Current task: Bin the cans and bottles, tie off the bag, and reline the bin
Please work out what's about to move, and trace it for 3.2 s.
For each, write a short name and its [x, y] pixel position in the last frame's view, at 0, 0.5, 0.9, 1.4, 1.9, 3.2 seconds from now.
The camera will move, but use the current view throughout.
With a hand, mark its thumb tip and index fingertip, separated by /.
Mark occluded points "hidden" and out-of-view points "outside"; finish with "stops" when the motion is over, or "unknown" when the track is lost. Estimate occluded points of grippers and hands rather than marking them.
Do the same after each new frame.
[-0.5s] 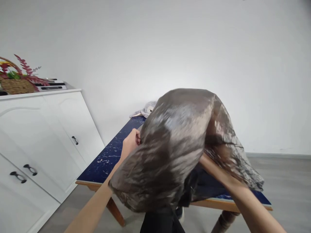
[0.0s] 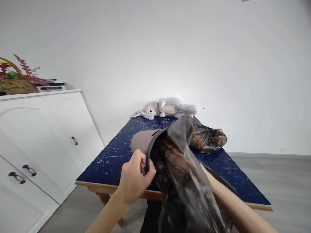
pinkish-brown plastic bin: [147, 146] [153, 144] [152, 153] stops
empty black bin liner: hidden hidden [160, 132] [161, 134] [153, 135] [154, 135]
left hand: [149, 160]/[145, 168] [140, 146]/[133, 153] [134, 127]/[132, 132] [138, 123]/[143, 121] [120, 147]/[122, 152] [136, 118]/[135, 118]

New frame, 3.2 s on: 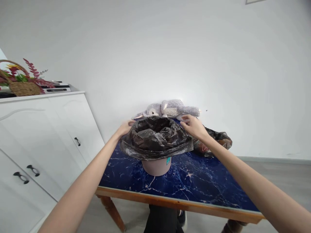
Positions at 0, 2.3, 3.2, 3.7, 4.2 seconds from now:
empty black bin liner: [156, 137] [250, 148] stops
black bag filled with cans and bottles: [211, 142] [211, 142] [198, 139] [197, 138] [193, 137]
left hand: [139, 120]/[138, 120] [142, 161]/[143, 161] stops

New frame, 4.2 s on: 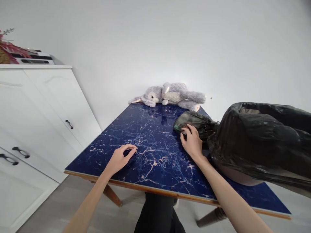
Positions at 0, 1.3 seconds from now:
black bag filled with cans and bottles: [195, 126] [170, 128]
right hand: [182, 134]/[181, 130] [185, 129]/[191, 122]

